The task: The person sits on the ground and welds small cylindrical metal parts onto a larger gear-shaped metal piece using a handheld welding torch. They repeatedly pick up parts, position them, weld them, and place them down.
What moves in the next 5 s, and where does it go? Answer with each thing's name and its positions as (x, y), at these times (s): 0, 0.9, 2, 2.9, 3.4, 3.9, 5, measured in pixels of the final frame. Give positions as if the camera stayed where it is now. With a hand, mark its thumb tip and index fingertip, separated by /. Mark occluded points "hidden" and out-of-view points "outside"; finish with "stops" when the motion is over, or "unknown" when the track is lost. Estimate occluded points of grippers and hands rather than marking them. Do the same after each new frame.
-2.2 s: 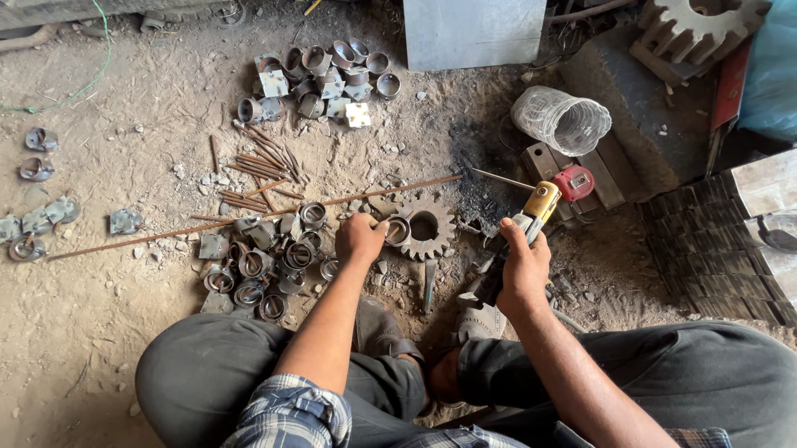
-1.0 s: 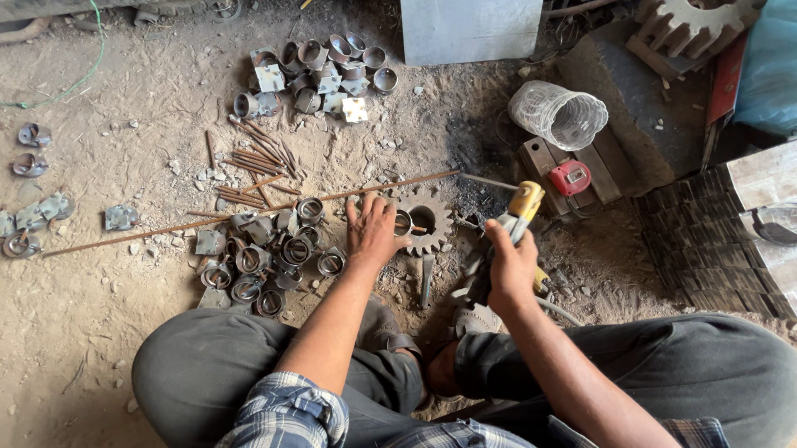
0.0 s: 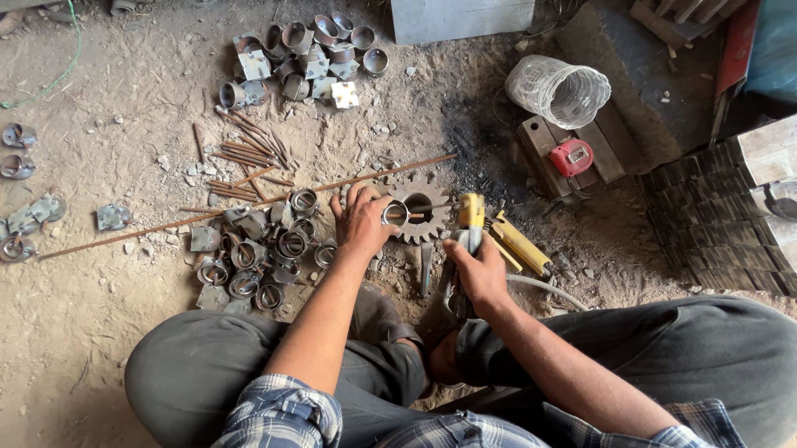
yellow welding electrode holder: (470, 238) (468, 237) (466, 237) (484, 222) (474, 229) (467, 233) (483, 221)
left hand: (398, 234)/(392, 201) (399, 234)/(392, 201) (397, 233)/(393, 206) (384, 216)/(380, 190) (377, 207)/(377, 195) (380, 210)/(378, 206) (382, 210)/(378, 206)

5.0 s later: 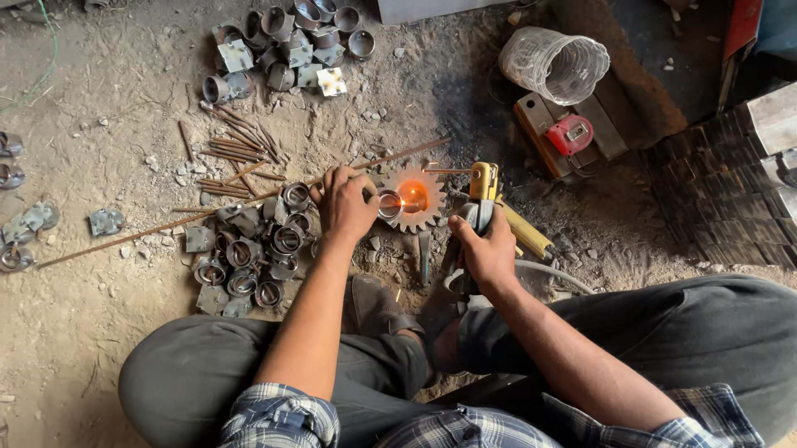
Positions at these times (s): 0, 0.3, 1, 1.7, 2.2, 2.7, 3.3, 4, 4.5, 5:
metal ring bracket assembly with pin: (387, 205) (386, 205) (385, 207) (386, 206) (386, 205) (383, 208) (385, 204) (383, 203) (255, 175) hidden
left hand: (376, 201)/(371, 198) (381, 209)/(374, 205) (383, 204)/(370, 194) (372, 213)/(383, 218) (380, 223)/(382, 222) (367, 200)/(377, 203) (386, 221)/(381, 227) (380, 202)/(381, 206) (270, 189)/(260, 179) (186, 216)/(185, 205)

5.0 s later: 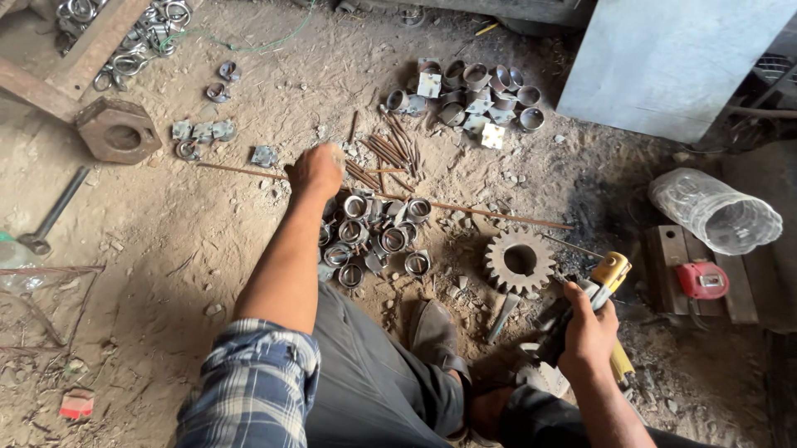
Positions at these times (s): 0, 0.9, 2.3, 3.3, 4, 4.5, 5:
yellow welding electrode holder: (593, 294) (625, 343) (624, 331) (624, 331) (624, 331) (624, 331) hidden
metal cylinder bracket with square plate: (492, 136) (492, 136) (492, 136) (506, 116) (548, 216) (539, 275) (553, 266)
left hand: (339, 168)/(343, 159) (381, 146)/(374, 130) (411, 146)/(413, 156) (490, 127)/(503, 99) (539, 243)/(545, 183) (508, 285)/(549, 227) (421, 182)/(425, 176)
right hand: (573, 286)/(578, 287) (647, 320)/(639, 325) (624, 252)/(626, 240) (596, 280)/(597, 278) (533, 280)/(596, 210) (520, 297)/(551, 247) (530, 277)/(563, 243)

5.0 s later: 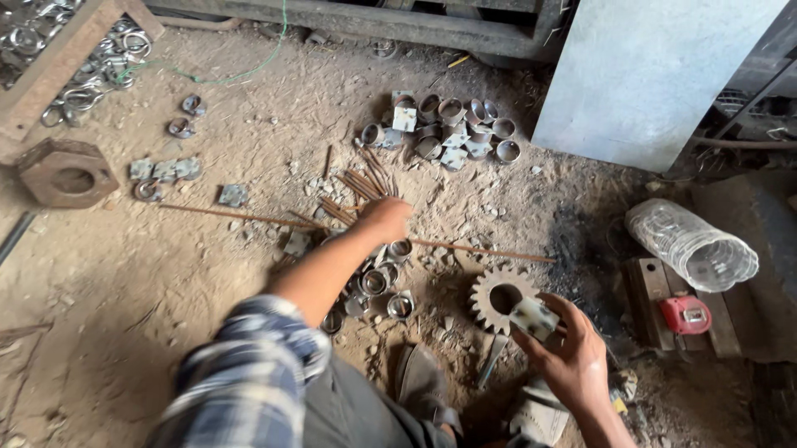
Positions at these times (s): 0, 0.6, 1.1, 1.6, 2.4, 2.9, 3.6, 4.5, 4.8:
metal cylinder bracket with square plate: (534, 319) (541, 313) (582, 295) (602, 299) (582, 306) (573, 312) (547, 299) (510, 259) (506, 253)
short rusty metal pin: hidden hidden (421, 146) (517, 247) (543, 293) (531, 302) (531, 294) (494, 261) (488, 258)
left hand: (398, 231)/(401, 225) (364, 201)/(365, 200) (407, 157)/(407, 150) (506, 257)/(510, 246) (523, 296)/(535, 284) (514, 294)/(514, 295) (515, 295)/(510, 295) (481, 263)/(476, 262) (474, 260)/(468, 258)
right hand: (514, 332)/(543, 296) (533, 320)/(554, 282) (609, 287)/(565, 290) (651, 303)/(599, 288) (627, 290)/(570, 285) (619, 293)/(566, 289) (629, 288)/(580, 265) (725, 246)/(717, 244) (685, 240)/(682, 240)

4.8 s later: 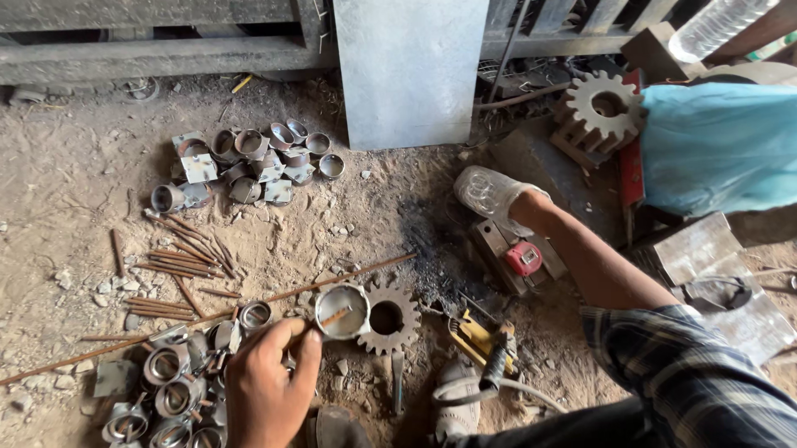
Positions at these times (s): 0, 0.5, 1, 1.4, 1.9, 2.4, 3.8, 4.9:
metal cylinder bracket with square plate: (341, 311) (342, 311) (372, 322) (396, 343) (412, 354) (416, 356) (405, 361) (401, 367)
short rusty metal pin: (326, 321) (327, 320) (359, 328) (383, 347) (394, 353) (400, 357) (390, 353) (385, 361)
shiny steel ring: hidden hidden (530, 229) (416, 339) (410, 359) (415, 358) (404, 368) (401, 373)
left hand: (310, 334)/(305, 330) (310, 333)/(307, 335) (339, 344)/(334, 338) (367, 362)/(362, 355) (374, 367)/(371, 358) (374, 368)/(368, 357) (369, 361)/(376, 356) (373, 368)/(370, 365)
right hand: (499, 208)/(497, 208) (487, 214)/(485, 204) (532, 260)/(528, 225) (429, 372)/(429, 334) (408, 420)/(416, 321) (408, 407)/(414, 326) (395, 421)/(404, 336) (395, 425)/(399, 342)

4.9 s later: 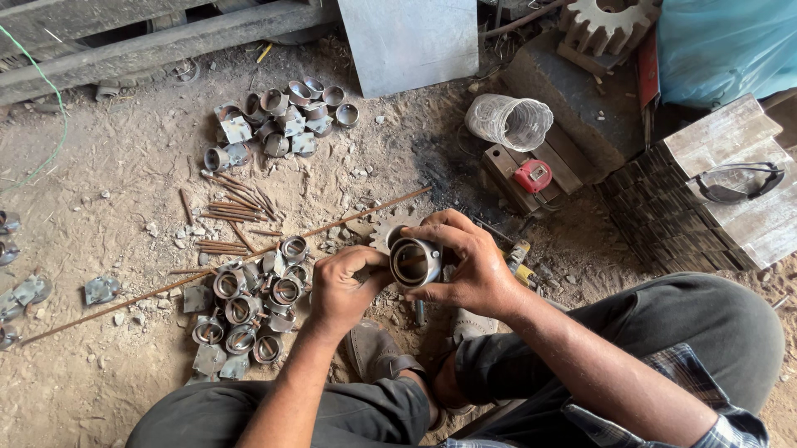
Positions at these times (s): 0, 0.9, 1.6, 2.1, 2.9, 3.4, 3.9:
yellow welding electrode holder: (494, 291) (494, 291) (494, 291) (494, 291) (494, 291) (485, 271) (481, 281)
metal cylinder bracket with square plate: (415, 261) (414, 250) (418, 247) (417, 245) (369, 249) (369, 254) (376, 253)
short rusty metal pin: (403, 261) (408, 252) (409, 248) (414, 244) (370, 248) (371, 251) (375, 253)
shiny steel ring: (411, 261) (412, 251) (418, 246) (417, 245) (369, 248) (369, 253) (376, 252)
left hand: (393, 266)/(389, 263) (388, 265)/(386, 254) (381, 261)/(375, 248) (386, 268)/(380, 239) (359, 255)/(353, 244) (359, 258)/(354, 250) (324, 258)/(331, 249)
right hand: (408, 300)/(404, 233) (413, 285)/(410, 223) (418, 276)/(416, 220) (418, 274)/(421, 218) (503, 197)/(533, 181) (498, 243)/(509, 258) (498, 242)/(498, 248)

